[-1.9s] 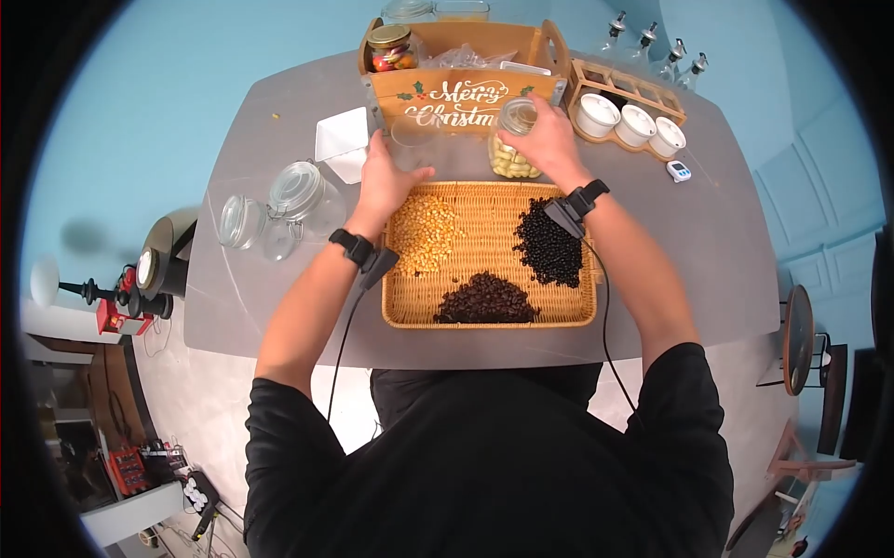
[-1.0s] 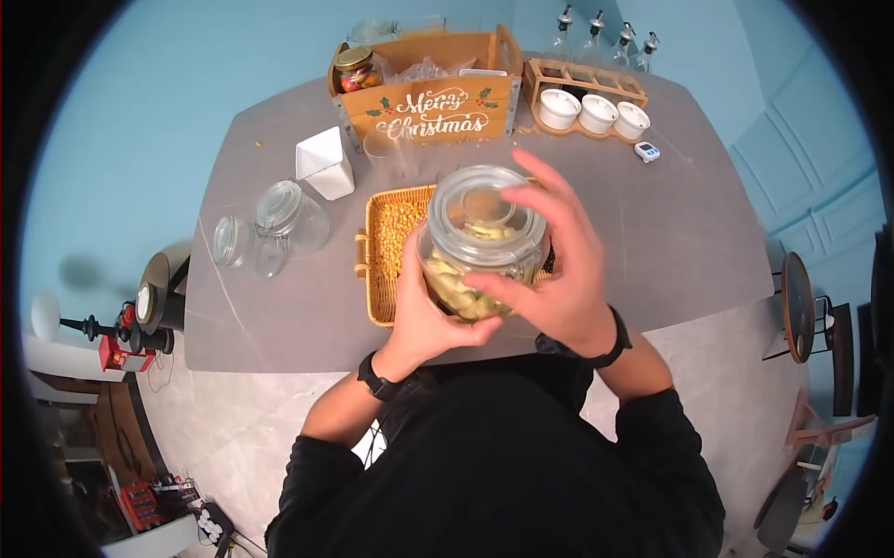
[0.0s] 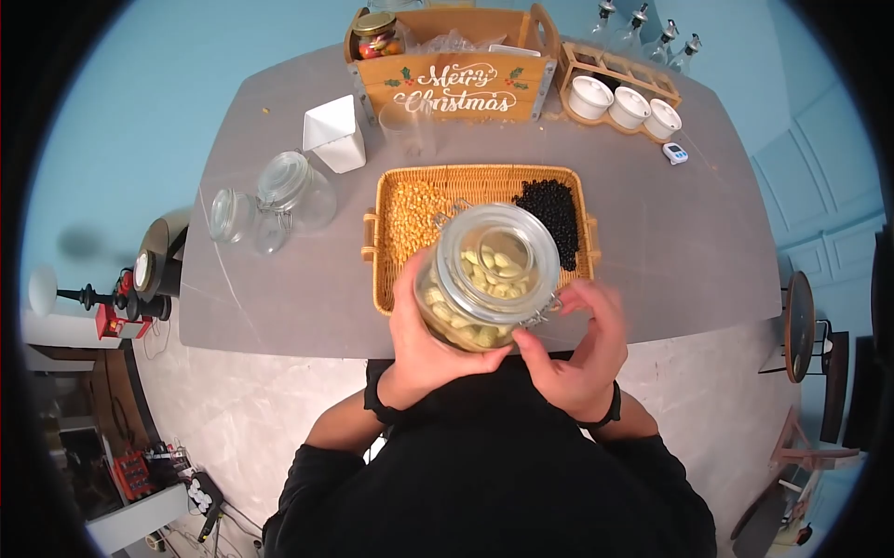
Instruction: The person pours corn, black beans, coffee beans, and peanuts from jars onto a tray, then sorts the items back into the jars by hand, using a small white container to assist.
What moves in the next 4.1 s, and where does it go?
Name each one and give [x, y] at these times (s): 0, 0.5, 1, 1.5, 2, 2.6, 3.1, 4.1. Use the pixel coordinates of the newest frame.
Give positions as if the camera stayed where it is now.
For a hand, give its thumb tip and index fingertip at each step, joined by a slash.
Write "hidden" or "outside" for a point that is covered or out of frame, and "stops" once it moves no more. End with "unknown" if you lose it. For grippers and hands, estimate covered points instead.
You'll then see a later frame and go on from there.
clip-top glass jar: [486, 276] [494, 285] [483, 283] [504, 308] [523, 368] [537, 378] [541, 392] [542, 374]
peanuts in shells: [475, 293] [480, 300] [466, 305] [482, 318] [510, 368] [526, 381] [526, 395] [522, 383]
left hand: [511, 348]/[426, 250] [504, 344]/[439, 255] [493, 344]/[426, 252] [498, 370]/[462, 263] [492, 416]/[513, 314] [468, 436]/[541, 319] [471, 444]/[549, 332] [530, 434]/[542, 374]
right hand: [509, 330]/[567, 282] [520, 334]/[562, 273] [562, 333]/[561, 265] [556, 354]/[560, 293] [586, 191]/[563, 220] [595, 414]/[561, 273] [575, 449]/[545, 323] [559, 436]/[556, 318]

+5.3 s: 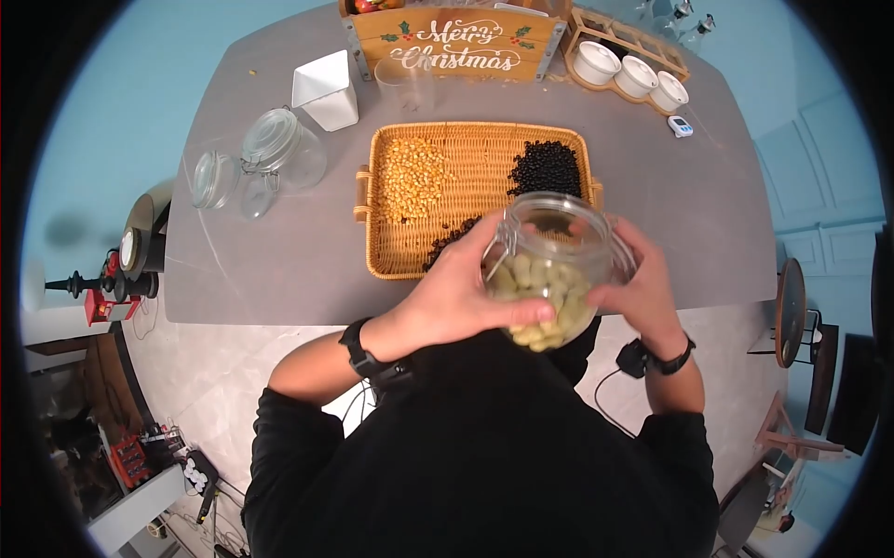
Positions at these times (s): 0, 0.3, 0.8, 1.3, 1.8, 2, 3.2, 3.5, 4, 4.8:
clip-top glass jar: [550, 272] [548, 256] [526, 237] [496, 257] [523, 256] [542, 245] [496, 188] [490, 185] [464, 171] [432, 151]
peanuts in shells: [545, 296] [542, 259] [523, 241] [493, 264] [520, 261] [538, 251] [491, 194] [486, 188] [481, 193] [479, 172]
left hand: [549, 319]/[528, 211] [549, 318]/[529, 196] [541, 308]/[483, 187] [441, 313]/[479, 172] [477, 308]/[495, 157] [505, 322]/[482, 157] [494, 262]/[507, 108] [482, 256]/[511, 108] [462, 215]/[521, 136] [440, 202]/[478, 119]
right hand: [574, 302]/[580, 223] [594, 244]/[585, 198] [572, 229]/[574, 194] [591, 304]/[504, 152] [610, 217]/[507, 204] [632, 228]/[527, 193] [575, 201]/[486, 147] [572, 188]/[488, 140] [528, 145]/[483, 125] [499, 146]/[479, 132]

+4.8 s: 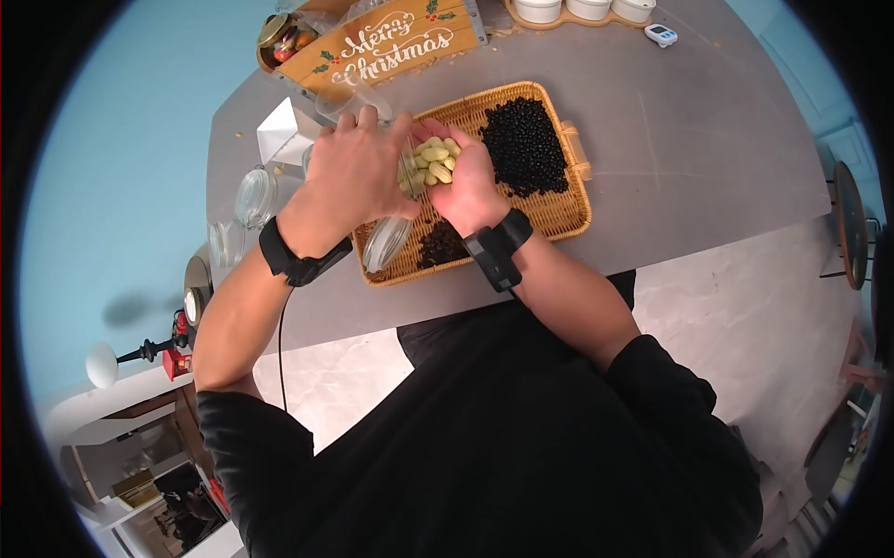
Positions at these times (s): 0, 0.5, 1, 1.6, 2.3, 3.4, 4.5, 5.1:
clip-top glass jar: [370, 165] [387, 162] [390, 161] [385, 159] [390, 151] [382, 146] [366, 143] [372, 126]
peanuts in shells: [432, 162] [441, 157] [437, 169] [440, 171] [455, 165] [457, 158] [453, 162] [440, 159]
left hand: [397, 206]/[401, 116] [420, 197]/[415, 121] [424, 198]/[420, 125] [417, 198]/[416, 127] [423, 196]/[429, 125] [409, 197]/[422, 126] [392, 168]/[420, 103] [394, 166]/[360, 72]
right hand: [449, 127]/[423, 122] [451, 124]/[434, 126] [434, 126]/[421, 131] [450, 171]/[441, 143] [486, 196]/[476, 188] [484, 189]/[478, 185] [484, 187]/[479, 185] [474, 181]/[470, 163]

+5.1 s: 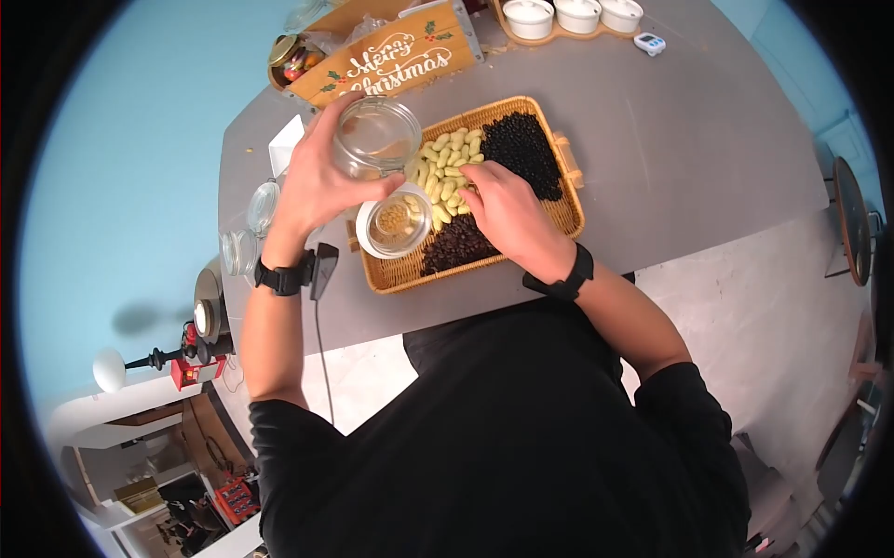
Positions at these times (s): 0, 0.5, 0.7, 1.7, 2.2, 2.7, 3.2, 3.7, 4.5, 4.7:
clip-top glass jar: [374, 142] [413, 193] [448, 221] [510, 178] [464, 35] [474, 48] [482, 49] [482, 49] [514, 39] [515, 38]
clip-top glass jar: [267, 209] [267, 209] [267, 209] [267, 209] [267, 209] [267, 209] [267, 209] [283, 212] [387, 71] [423, 65]
left hand: [395, 179]/[364, 93] [453, 284]/[383, 135] [442, 346]/[367, 171] [493, 283]/[429, 125] [478, 82]/[439, 18] [489, 88]/[461, 41] [378, 126]/[339, 89] [299, 212]/[260, 184] [410, 86]/[378, 31] [451, 84]/[423, 32]
right hand: [470, 192]/[467, 176] [443, 259]/[478, 119] [462, 294]/[490, 144] [490, 270]/[548, 141] [471, 93]/[476, 11] [485, 94]/[488, 31] [506, 92]/[516, 39] [481, 75]/[507, 15] [501, 56]/[520, 5] [505, 54]/[526, 6]

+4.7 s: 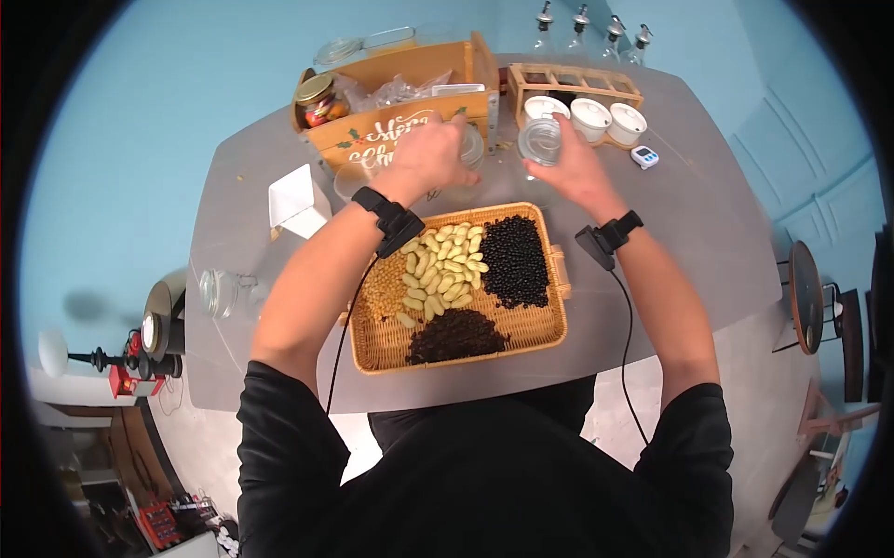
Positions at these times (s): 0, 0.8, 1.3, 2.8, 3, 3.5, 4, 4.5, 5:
clip-top glass jar: [539, 148] [516, 149] [516, 149] [518, 142] [521, 143] [622, 163] [538, 385] [468, 412] [461, 402]
clip-top glass jar: [229, 293] [229, 293] [237, 287] [405, 166] [405, 169] [396, 170] stops
left hand: [471, 182]/[456, 119] [291, 242]/[246, 199] [242, 295]/[212, 259] [391, 189]/[425, 134] [388, 188]/[426, 128] [402, 367]/[395, 317] [424, 367]/[418, 353] [425, 364]/[416, 351] [465, 430]/[446, 366]
right hand: [526, 161]/[555, 114] [577, 238]/[594, 195] [382, 245]/[396, 189] [496, 157]/[534, 104] [501, 155]/[534, 105] [601, 178]/[637, 118] [550, 413]/[560, 319] [469, 438]/[459, 368] [451, 425]/[442, 368]

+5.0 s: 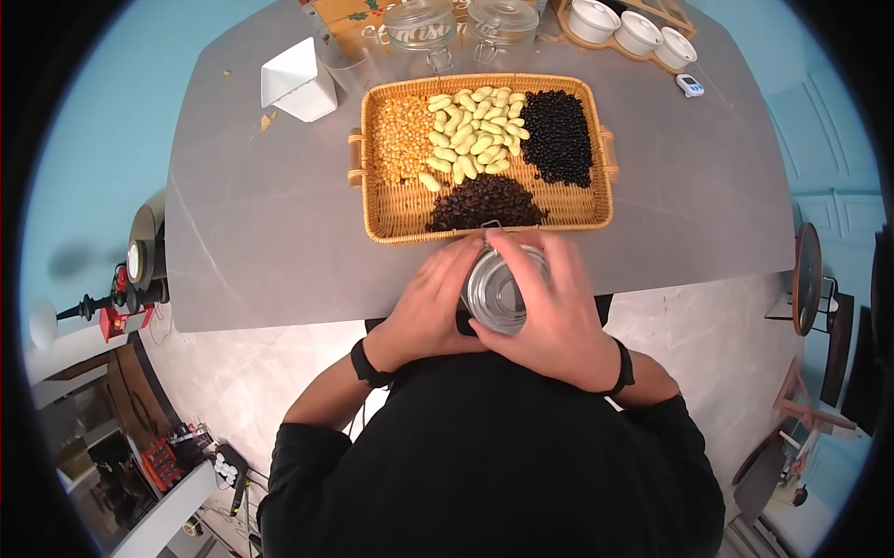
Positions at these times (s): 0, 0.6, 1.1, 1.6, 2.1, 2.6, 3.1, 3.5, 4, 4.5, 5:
clip-top glass jar: [503, 287] [524, 290] [516, 279] [510, 279] stops
small white square container: [299, 81] [299, 81] [299, 81] [299, 81] [299, 81] [299, 81] [299, 81] [299, 81] [260, 152] [397, 154] [397, 171]
left hand: [496, 327]/[483, 243] [494, 330]/[502, 234] [492, 326]/[488, 239] [488, 331]/[476, 239] [478, 325]/[467, 240] [474, 327]/[460, 244] [472, 320]/[460, 245] [286, 167]/[264, 146] [266, 191]/[260, 185] [390, 214]/[404, 187] [396, 217]/[377, 131]
right hand: [487, 317]/[490, 238] [564, 337]/[627, 300] [581, 325]/[646, 259] [558, 320]/[585, 268] [555, 321]/[582, 264] [549, 330]/[581, 253] [564, 325]/[582, 247] [622, 240]/[617, 258] [623, 237]/[623, 234] [486, 152]/[460, 125] [495, 136]/[471, 128]

